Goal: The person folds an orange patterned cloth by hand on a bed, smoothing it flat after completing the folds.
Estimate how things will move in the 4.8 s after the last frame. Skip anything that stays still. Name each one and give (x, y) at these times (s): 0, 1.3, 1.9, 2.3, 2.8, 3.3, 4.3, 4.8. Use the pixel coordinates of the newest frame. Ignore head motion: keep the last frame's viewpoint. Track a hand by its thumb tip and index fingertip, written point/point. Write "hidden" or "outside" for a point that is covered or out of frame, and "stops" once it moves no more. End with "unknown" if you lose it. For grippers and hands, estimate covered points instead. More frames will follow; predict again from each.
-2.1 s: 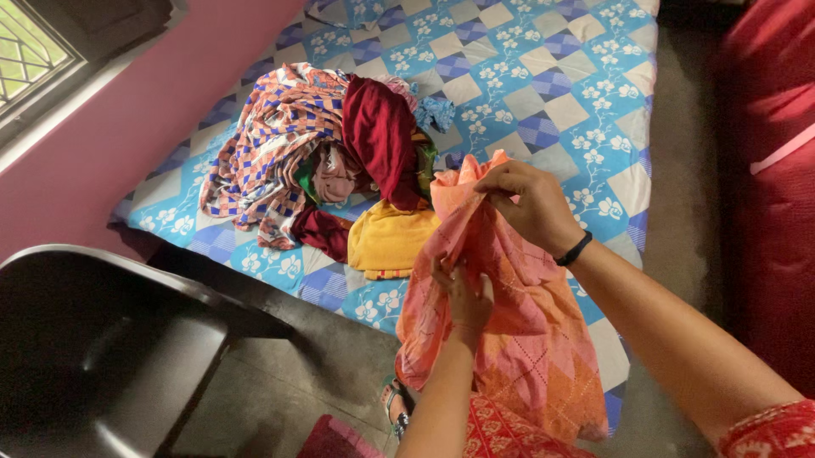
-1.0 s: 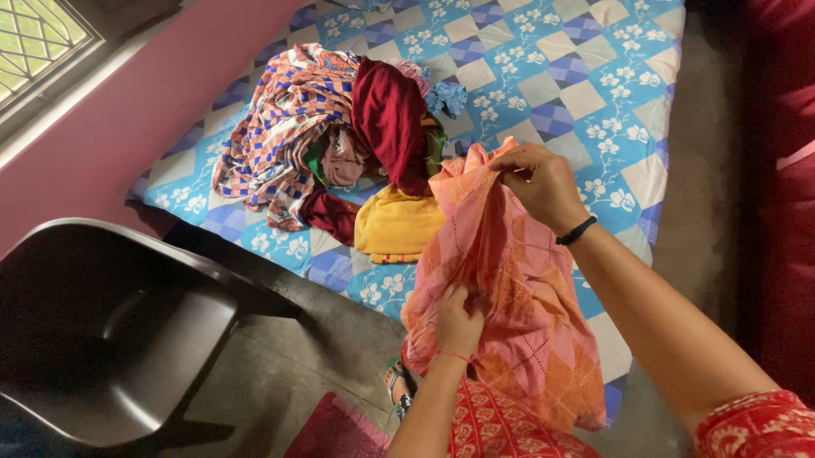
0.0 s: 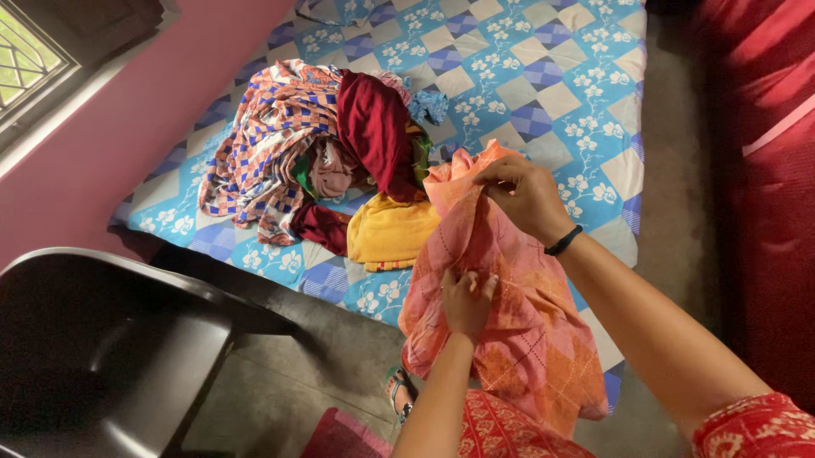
left hand: (493, 280)/(477, 277) (475, 306)/(468, 309) (479, 295)/(479, 285) (480, 274)/(475, 275) (450, 259)/(446, 263) (459, 303)/(457, 286) (469, 288)/(465, 277) (470, 300)/(459, 272)
right hand: (488, 189)/(479, 180) (517, 179)/(507, 171) (508, 182)/(499, 171) (498, 183)/(491, 174) (480, 200)/(471, 193) (502, 179)/(492, 169) (500, 188)/(489, 179) (496, 202)/(489, 194)

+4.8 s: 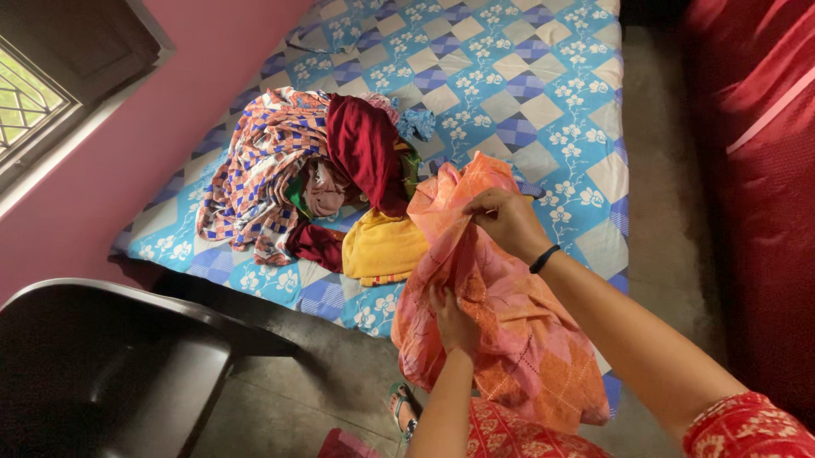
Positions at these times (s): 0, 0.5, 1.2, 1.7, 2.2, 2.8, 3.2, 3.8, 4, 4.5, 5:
orange and pink patterned cloth: (499, 295) (488, 289) (481, 295) (490, 296) (489, 297) (488, 285) (472, 284) (445, 297) (440, 293) (439, 288) (470, 281)
left hand: (460, 315)/(447, 288) (440, 312)/(435, 310) (440, 323)/(423, 309) (457, 337)/(452, 327) (442, 325)/(435, 322) (424, 311)/(440, 298) (414, 293)/(427, 283) (389, 275)/(396, 268) (389, 289)/(384, 267) (431, 333)/(400, 315) (421, 314)/(423, 304)
right hand: (476, 219)/(468, 212) (493, 204)/(485, 195) (504, 217)/(495, 206) (522, 231)/(514, 218) (542, 227)/(538, 216) (538, 225)/(538, 218) (508, 210)/(507, 206) (405, 273)/(407, 265) (404, 256)/(401, 251) (398, 235)/(398, 228) (539, 174)/(540, 164)

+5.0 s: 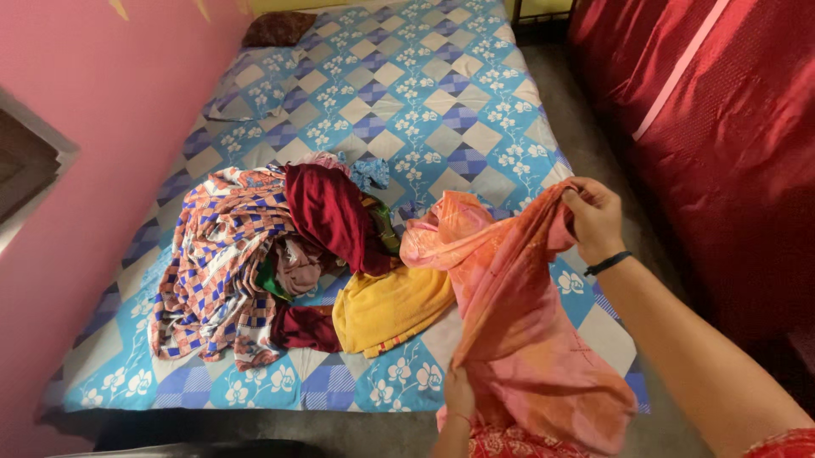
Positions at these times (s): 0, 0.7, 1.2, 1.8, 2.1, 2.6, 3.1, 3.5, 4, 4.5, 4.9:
orange and pink patterned cloth: (516, 312) (423, 294) (415, 288) (403, 288) (399, 290) (401, 289) (401, 293) (402, 293) (408, 290) (412, 293) (413, 300)
left hand: (464, 359)/(458, 347) (314, 189)/(314, 185) (427, 285)/(426, 263) (481, 304)/(479, 296) (471, 307)/(471, 297) (464, 309)/(467, 300) (461, 308)/(462, 300) (450, 304)/(458, 296) (450, 312)/(447, 290) (454, 348)/(447, 313) (468, 350)/(454, 309)
right hand: (566, 193)/(564, 184) (570, 252)/(566, 245) (535, 264)/(533, 258) (512, 293)/(511, 286) (518, 300)/(513, 295) (523, 307)/(516, 301) (528, 308)/(519, 303) (528, 309)/(518, 305) (541, 322)/(532, 314) (541, 332)/(536, 324) (541, 341)/(536, 332)

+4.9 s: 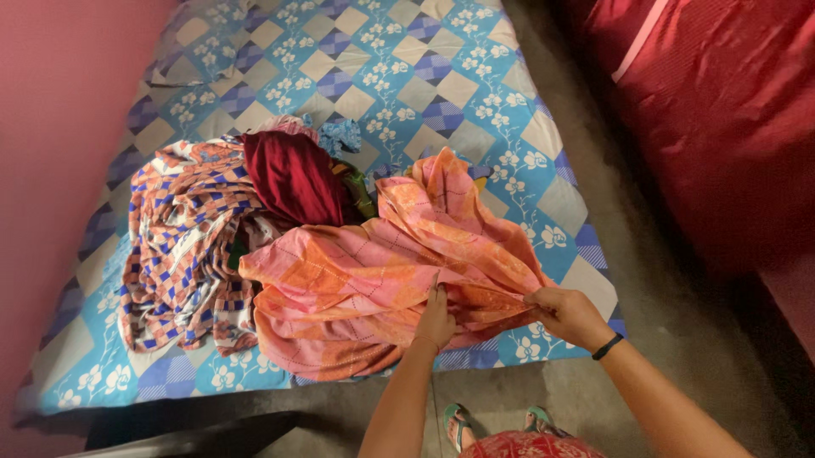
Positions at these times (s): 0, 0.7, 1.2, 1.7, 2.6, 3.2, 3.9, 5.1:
orange and pink patterned cloth: (397, 277) (395, 282) (403, 278) (405, 276) (407, 276) (400, 275) (411, 268) (388, 272)
left hand: (460, 322)/(442, 282) (474, 320)/(457, 284) (487, 328)/(458, 281) (479, 311)/(453, 274) (495, 303)/(468, 264) (511, 295)/(465, 266) (415, 290)/(419, 276) (400, 298)/(395, 294)
right hand: (534, 309)/(528, 300) (520, 314)/(515, 304) (543, 304)/(537, 293) (549, 291)/(543, 281) (540, 282)/(531, 271) (528, 294)/(522, 279) (541, 271)/(535, 264) (527, 257)/(521, 242)

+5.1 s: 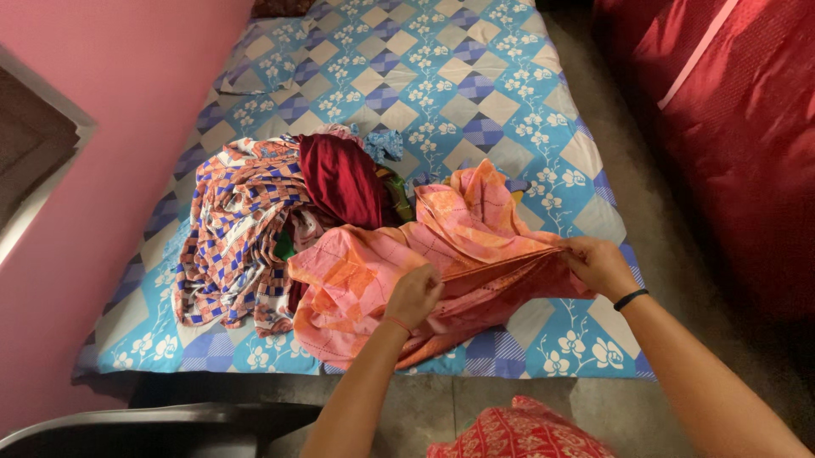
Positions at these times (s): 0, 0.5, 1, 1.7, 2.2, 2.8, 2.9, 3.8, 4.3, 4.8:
orange and pink patterned cloth: (430, 261) (432, 258) (428, 263) (440, 260) (439, 259) (436, 264) (435, 265) (421, 270) (432, 271) (458, 271)
left hand: (440, 285)/(436, 281) (442, 291)/(449, 287) (467, 296)/(454, 269) (476, 295)/(462, 265) (456, 299)/(457, 285) (447, 302)/(437, 307) (450, 298)/(434, 304) (492, 303)/(492, 299) (464, 340)/(454, 329) (446, 365)/(444, 360)
right hand: (564, 256)/(559, 243) (560, 256)/(555, 244) (558, 254)/(553, 241) (572, 258)/(570, 245) (577, 261)/(572, 251) (564, 260)/(557, 251) (565, 263)/(557, 253) (501, 319)/(495, 307) (541, 247)/(540, 243) (612, 203)/(615, 201)

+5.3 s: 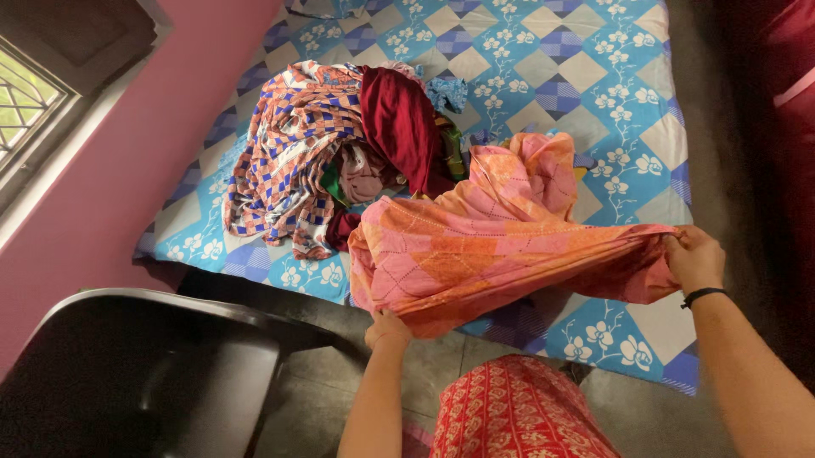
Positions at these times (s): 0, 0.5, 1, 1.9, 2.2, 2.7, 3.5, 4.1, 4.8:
orange and pink patterned cloth: (484, 244) (488, 251) (487, 254) (516, 271) (508, 265) (501, 266) (510, 267) (536, 274) (544, 265)
left hand: (402, 327)/(383, 305) (409, 363)/(386, 350) (506, 362)/(497, 345) (631, 360)/(616, 344) (583, 330)/(574, 324) (544, 335)/(539, 331) (538, 334)/(536, 322) (554, 384)/(547, 381) (549, 368)/(545, 368)
right hand: (666, 237)/(672, 233) (658, 270)/(663, 264) (629, 302)/(630, 290) (646, 298)/(641, 285) (645, 297)/(637, 284) (655, 290)/(649, 278) (661, 294)/(653, 280) (670, 284)/(655, 274) (673, 282)/(660, 268)

